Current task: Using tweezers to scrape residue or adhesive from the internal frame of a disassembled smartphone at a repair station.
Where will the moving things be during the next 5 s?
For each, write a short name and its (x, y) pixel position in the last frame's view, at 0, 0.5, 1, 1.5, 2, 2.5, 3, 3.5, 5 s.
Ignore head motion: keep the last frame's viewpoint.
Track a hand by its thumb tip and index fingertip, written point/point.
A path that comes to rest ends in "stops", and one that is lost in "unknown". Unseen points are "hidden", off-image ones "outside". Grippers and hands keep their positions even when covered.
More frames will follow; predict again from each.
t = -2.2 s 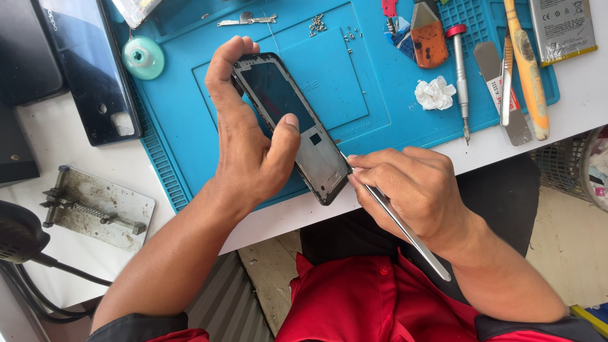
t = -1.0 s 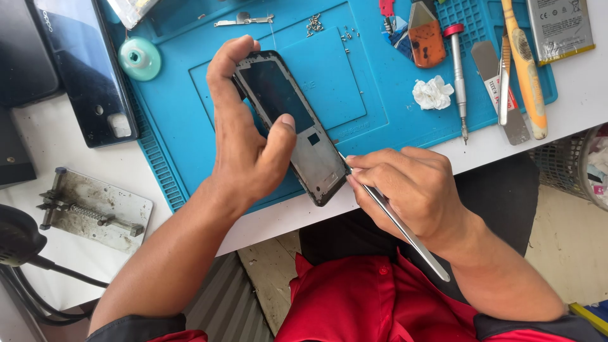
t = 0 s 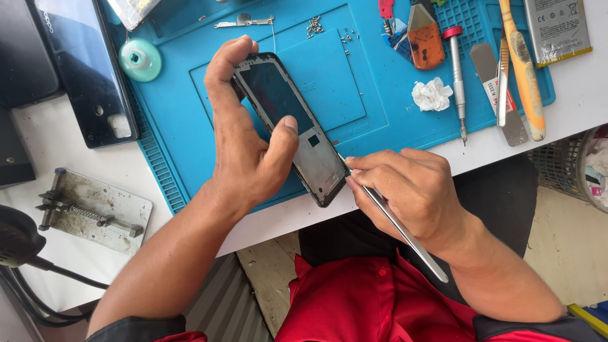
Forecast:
metal tweezers: (393, 219) (396, 219) (396, 222) (383, 203) (391, 225) (403, 226) (379, 203) (403, 230) (386, 208)
left hand: (286, 117)/(246, 48) (287, 121)/(248, 50) (309, 127)/(262, 39) (303, 130)/(260, 39) (302, 129)/(258, 41) (302, 128)/(260, 42) (302, 125)/(264, 40) (298, 123)/(259, 41) (296, 126)/(254, 41)
right hand: (348, 175)/(358, 179) (349, 176)/(359, 179) (353, 177)/(360, 181) (341, 162)/(354, 169) (346, 181)/(356, 186) (353, 185)/(365, 194) (339, 159)/(353, 168) (355, 188)/(363, 191) (342, 165)/(353, 173)

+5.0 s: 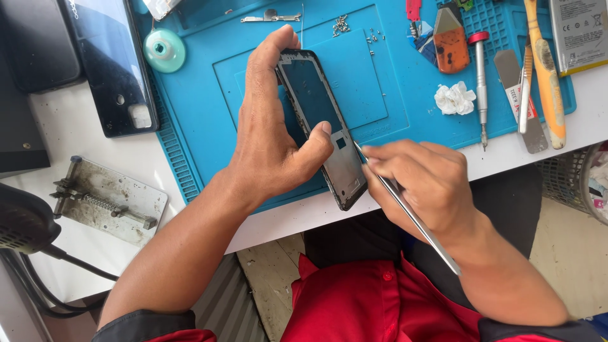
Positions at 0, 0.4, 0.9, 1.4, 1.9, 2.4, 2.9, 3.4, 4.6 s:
metal tweezers: (407, 208) (404, 209) (403, 202) (395, 193) (398, 193) (398, 197) (399, 192) (400, 185) (398, 172)
left hand: (322, 122)/(289, 34) (324, 124)/(294, 37) (323, 124)/(292, 35) (324, 131)/(294, 39) (322, 131)/(294, 39) (322, 132)/(296, 40) stops
right hand: (362, 164)/(374, 173) (362, 166)/(375, 176) (359, 159)/(373, 166) (355, 152)/(367, 157) (357, 152)/(369, 155) (356, 151)/(367, 156) (357, 150)/(369, 158) (356, 148)/(367, 152) (352, 145)/(367, 138)

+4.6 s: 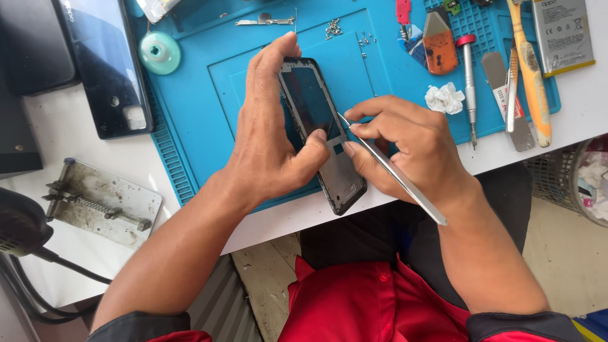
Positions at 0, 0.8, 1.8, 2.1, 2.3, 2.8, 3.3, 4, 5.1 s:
smartphone internal frame: (323, 132) (327, 134) (326, 134) (325, 135) (324, 136) (324, 140) (324, 142) (326, 144) (327, 149)
metal tweezers: (391, 169) (391, 159) (415, 176) (395, 174) (378, 152) (386, 158) (383, 137) (375, 132) (379, 144)
left hand: (317, 135)/(292, 40) (320, 136)/(298, 41) (321, 136)/(294, 40) (320, 136)/(296, 42) (321, 137)/(297, 44) (319, 142)/(300, 47) (322, 144)/(301, 47) (324, 148)/(305, 49) (325, 151)/(308, 51)
right hand: (346, 143)/(361, 137) (355, 137)/(362, 135) (375, 164)/(371, 152) (359, 153)/(366, 149) (348, 129)/(353, 128) (353, 136)/(357, 135) (350, 120)/(355, 116) (344, 109)/(350, 112) (346, 122)/(355, 124)

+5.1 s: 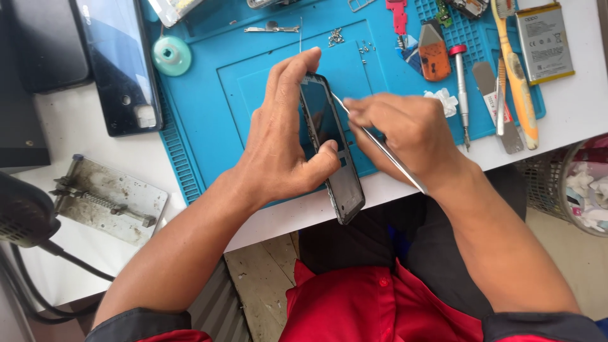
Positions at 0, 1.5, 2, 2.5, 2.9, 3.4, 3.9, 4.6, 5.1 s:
smartphone internal frame: (332, 145) (344, 131) (329, 110) (342, 160) (343, 161) (340, 152) (332, 144) (340, 147) (337, 147)
metal tweezers: (379, 143) (381, 131) (378, 132) (430, 172) (423, 171) (413, 176) (394, 179) stops
left hand: (329, 148)/(316, 54) (382, 199)/(349, 150) (361, 139)/(329, 72) (383, 182)/(348, 138) (383, 179)/(349, 142) (381, 168)/(348, 127) (376, 165)/(347, 111) (378, 166)/(354, 118) (375, 160)/(351, 113)
right hand: (348, 122)/(356, 124) (355, 104)/(358, 103) (356, 104)/(357, 101) (388, 149)/(393, 145) (382, 150)/(385, 143) (375, 146)/(383, 146) (369, 147)/(375, 152) stops

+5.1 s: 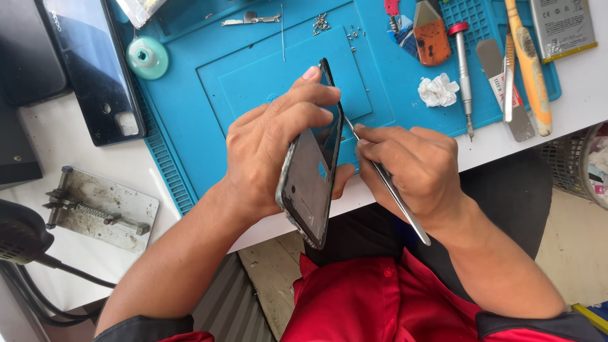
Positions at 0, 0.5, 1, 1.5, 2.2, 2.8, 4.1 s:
smartphone internal frame: (313, 156) (274, 121) (291, 136) (300, 145) (272, 116) (266, 112) (266, 114)
left hand: (357, 168)/(326, 119) (325, 145)/(282, 70) (337, 160)/(303, 91) (344, 165)/(318, 104) (320, 139)/(278, 66) (313, 132)/(272, 57) (314, 134)/(275, 60)

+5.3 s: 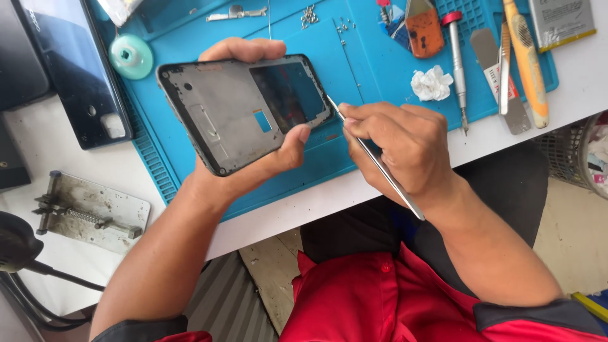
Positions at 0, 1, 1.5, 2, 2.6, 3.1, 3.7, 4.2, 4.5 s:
smartphone internal frame: (247, 109) (248, 101) (266, 105) (248, 97) (275, 110) (280, 125) (284, 141) (290, 149) (289, 152)
metal tweezers: (374, 157) (381, 163) (402, 160) (419, 172) (409, 178) (401, 174) (384, 167) (397, 172) (401, 181)
left hand: (298, 129)/(253, 53) (293, 121)/(257, 48) (296, 139)/(280, 62) (254, 131)/(272, 51) (305, 149)/(293, 70) (314, 161)/(300, 76) (321, 202)/(301, 89) (327, 203)/(309, 97) (327, 204)/(309, 97)
right hand: (343, 124)/(353, 132) (344, 137)/(355, 136) (362, 133)/(373, 128) (376, 144)/(393, 136) (363, 144)/(374, 144) (359, 142)/(369, 143) (354, 128)/(364, 141) (356, 138)/(368, 144) (361, 146)/(372, 151)

